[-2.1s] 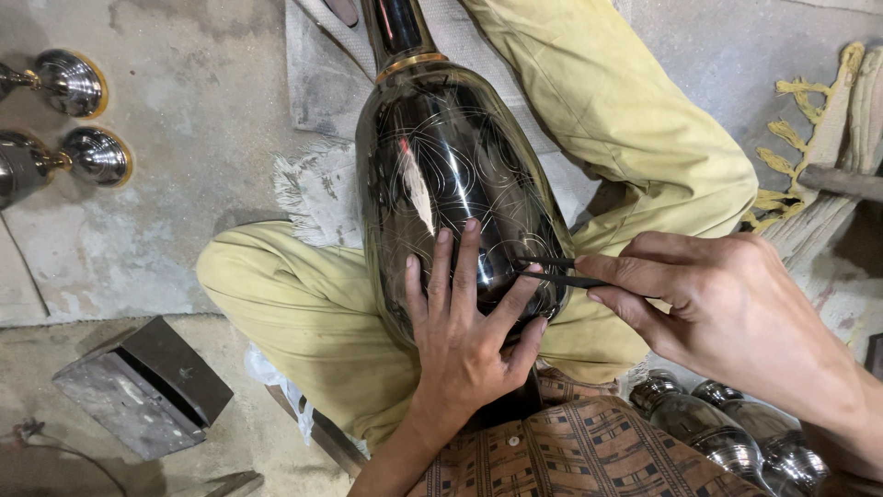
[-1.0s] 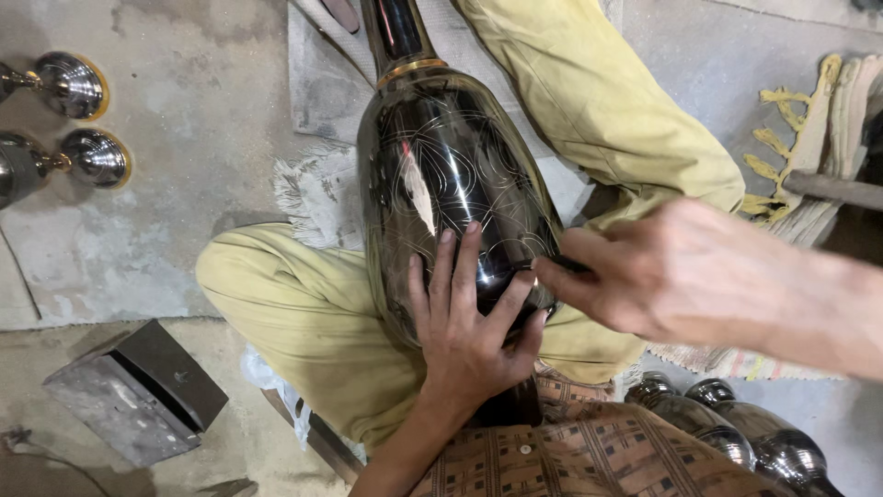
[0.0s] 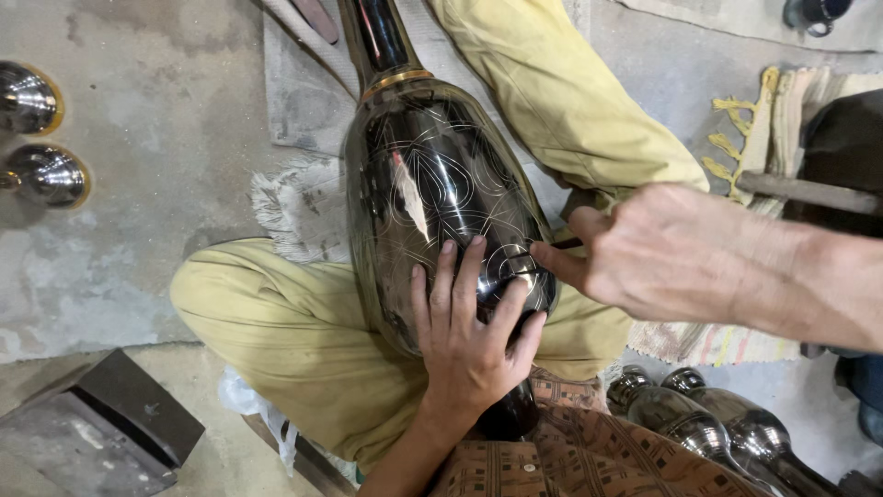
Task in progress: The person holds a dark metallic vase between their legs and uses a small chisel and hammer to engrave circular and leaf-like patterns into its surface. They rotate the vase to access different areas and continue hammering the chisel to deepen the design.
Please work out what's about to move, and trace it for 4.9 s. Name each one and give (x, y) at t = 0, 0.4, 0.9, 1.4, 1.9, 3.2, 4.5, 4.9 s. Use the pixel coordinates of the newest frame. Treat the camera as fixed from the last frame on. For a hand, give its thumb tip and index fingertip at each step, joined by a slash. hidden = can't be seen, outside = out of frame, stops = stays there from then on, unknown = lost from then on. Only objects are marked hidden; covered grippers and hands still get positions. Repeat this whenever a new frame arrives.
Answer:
large dark engraved metal vase: (444, 211) (446, 215) (444, 219) (453, 207) (453, 198) (457, 195) (454, 205) (451, 205)
black metal divider compass: (557, 248) (551, 269) (567, 252) (585, 231) (601, 271) (588, 274) (548, 272) (553, 264)
left hand: (540, 310)/(525, 275) (542, 313)/(519, 268) (540, 312)/(516, 264) (548, 313)/(533, 277) (542, 306)/(538, 260) (543, 306)/(540, 262) (541, 296)/(487, 248) (536, 300)/(487, 245)
right hand: (608, 242)/(547, 240) (618, 288)/(645, 313) (552, 292)/(591, 304) (612, 263)/(575, 229) (625, 296)/(598, 255) (634, 300)/(596, 262) (593, 291)/(549, 284) (622, 262)/(587, 256)

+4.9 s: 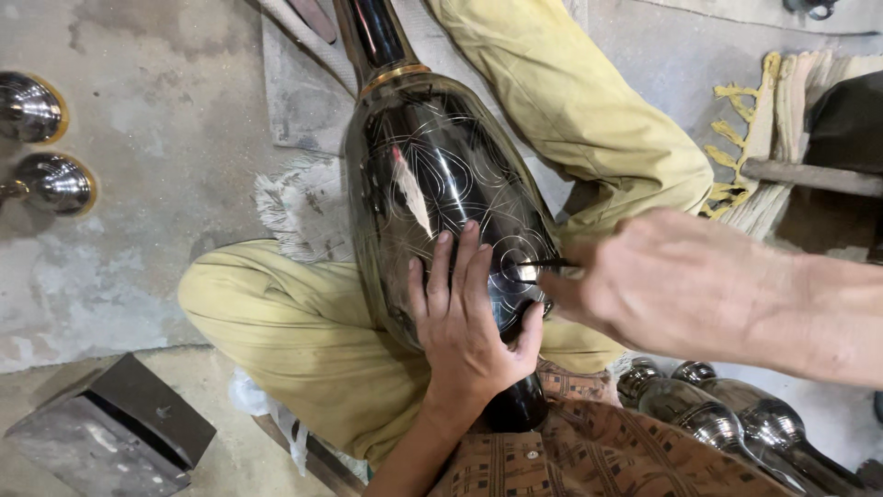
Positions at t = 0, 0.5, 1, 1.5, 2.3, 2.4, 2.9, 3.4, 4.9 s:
large dark engraved metal vase: (447, 207) (451, 202) (451, 205) (455, 204) (431, 211) (432, 211) (438, 201) (464, 213) (457, 197)
black metal divider compass: (552, 265) (554, 277) (561, 239) (569, 199) (569, 193) (578, 194) (630, 234) (687, 260) (628, 298)
left hand: (534, 302)/(483, 248) (536, 308)/(519, 249) (535, 306)/(520, 248) (493, 296)/(411, 230) (320, 250)/(338, 242) (319, 256)/(329, 228) (346, 270)/(325, 221) (390, 318)/(351, 257) (328, 129)/(303, 96)
right hand: (620, 262)/(586, 256) (636, 269)/(587, 270) (563, 255)/(629, 247) (558, 224)/(526, 199) (558, 202)/(547, 210) (563, 199)/(549, 208) (619, 229)/(605, 220) (677, 261)/(681, 246) (482, 367)/(559, 267)

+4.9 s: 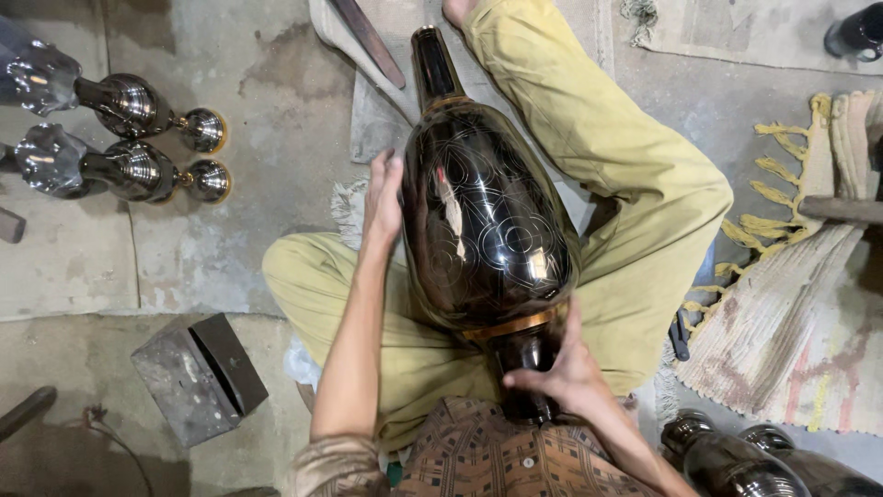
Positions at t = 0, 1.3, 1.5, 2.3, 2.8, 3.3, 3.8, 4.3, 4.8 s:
large dark engraved metal vase: (487, 217) (448, 283) (441, 270) (448, 250) (462, 253) (471, 266) (469, 257) (453, 242) (458, 235)
left hand: (394, 161)/(386, 147) (263, 250)/(242, 245) (255, 296)/(232, 294) (253, 342)/(247, 326) (325, 450)/(313, 408) (436, 445)/(399, 372) (460, 427)/(423, 359) (455, 412)/(469, 379) (472, 403)/(494, 384)
right hand: (503, 375)/(581, 287) (618, 318)/(580, 239) (601, 266)/(553, 195) (579, 214)/(593, 210) (557, 170)/(579, 149) (538, 154)/(523, 145) (542, 130)/(515, 129) (509, 145)/(501, 133) (503, 204)/(519, 142)

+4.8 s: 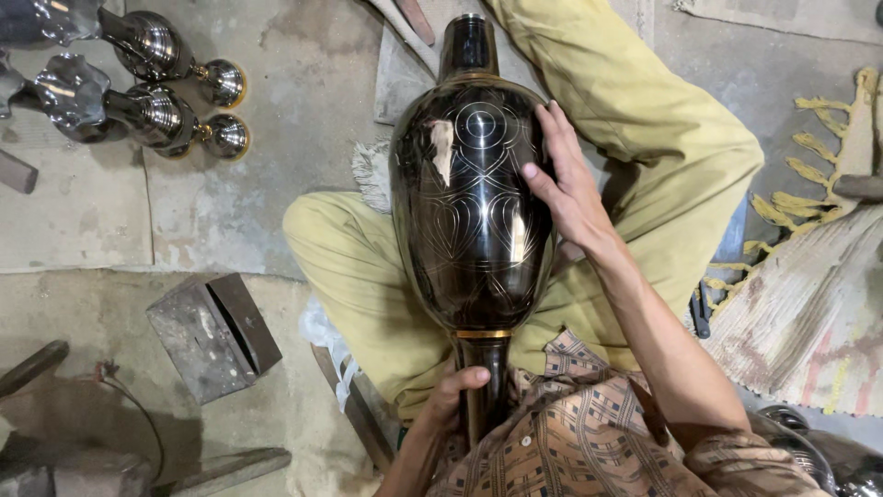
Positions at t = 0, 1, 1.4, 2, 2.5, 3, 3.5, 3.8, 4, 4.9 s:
small orange-handled chisel: hidden hidden hidden hidden (659, 227) (482, 258) (445, 217) (391, 212) (338, 225) (419, 26)
long dark wooden mallet stick: (415, 18) (415, 18) (415, 18) (415, 18) (415, 18) (415, 18) (415, 18) (415, 18) (415, 18) outside
left hand: (484, 373)/(506, 357) (476, 346)/(453, 342) (399, 269)/(379, 246) (415, 253)/(382, 219) (405, 246)/(412, 235) (475, 261)/(492, 253) (461, 231)/(463, 206) (403, 222)/(399, 201) (351, 232)/(351, 216) (428, 30)/(421, 11)
right hand: (523, 168)/(542, 105) (744, 206)/(758, 195) (652, 301)/(677, 272) (649, 316)/(677, 307) (643, 239)/(676, 184) (531, 296)/(528, 261) (638, 324)/(648, 312) (625, 299)/(636, 292) (643, 255)/(651, 241) (629, 195)/(681, 153)

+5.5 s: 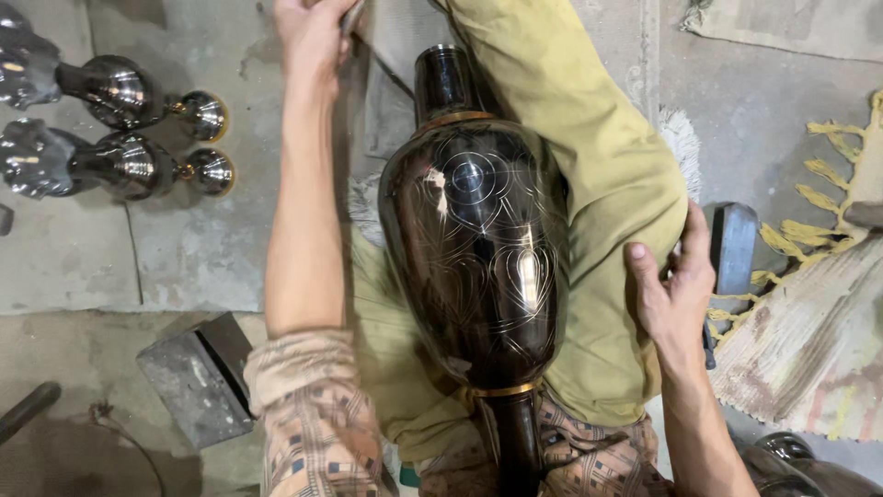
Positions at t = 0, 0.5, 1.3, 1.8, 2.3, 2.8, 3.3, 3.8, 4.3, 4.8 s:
small orange-handled chisel: hidden hidden (367, 316) (359, 315) (365, 307) (395, 301) (413, 315) (426, 322) (402, 314) (361, 266)
long dark wooden mallet stick: (350, 17) hidden hidden outside outside hidden (662, 418) (637, 390) outside outside
left hand: outside (534, 391)/(523, 375) (375, 315)/(375, 296) (381, 321)/(366, 299) (391, 317)/(374, 293) (419, 319)/(403, 289) (437, 330)/(426, 301) (450, 341)/(437, 303) (426, 327)/(412, 295) (388, 277)/(367, 248)
right hand: (635, 240)/(686, 201) (619, 359)/(565, 233) (611, 396)/(644, 325) (690, 365)/(700, 325) (654, 365)/(667, 326) (642, 364)/(651, 330) (649, 315)/(677, 304) (634, 324)/(660, 306) (648, 319)/(665, 305) (492, 437)/(551, 335)

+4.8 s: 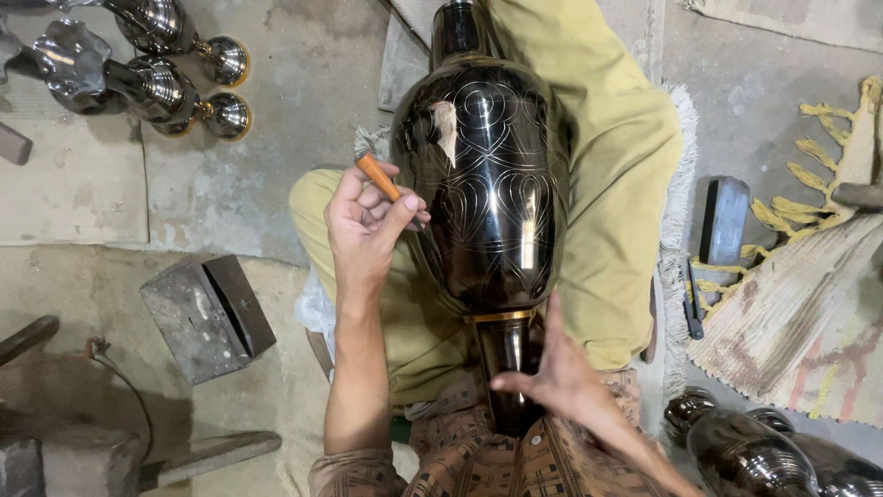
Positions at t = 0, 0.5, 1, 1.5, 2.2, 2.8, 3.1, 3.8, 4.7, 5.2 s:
small orange-handled chisel: (386, 186) (388, 178) (386, 176) (396, 173) (401, 170) (392, 171) (386, 175) (366, 184) (399, 195) (457, 167)
long dark wooden mallet stick: (650, 331) (650, 331) (650, 331) (650, 331) hidden hidden (659, 247) (634, 176) (672, 191) (625, 185)
left hand: (411, 198)/(393, 171) (411, 187)/(394, 162) (409, 187)/(393, 160) (420, 186)/(404, 158) (426, 182)/(410, 154) (418, 185)/(401, 158) (410, 188)/(393, 162) (389, 187)/(369, 168) (422, 206)/(406, 181) (474, 187)/(468, 154)
right hand: (494, 378)/(557, 289) (515, 382)/(574, 281) (537, 380)/(576, 282) (530, 382)/(574, 279) (566, 322)/(604, 251) (642, 283)/(645, 286) (650, 275)/(665, 274) (624, 259)/(628, 217) (636, 293)/(638, 255) (607, 295)/(619, 266)

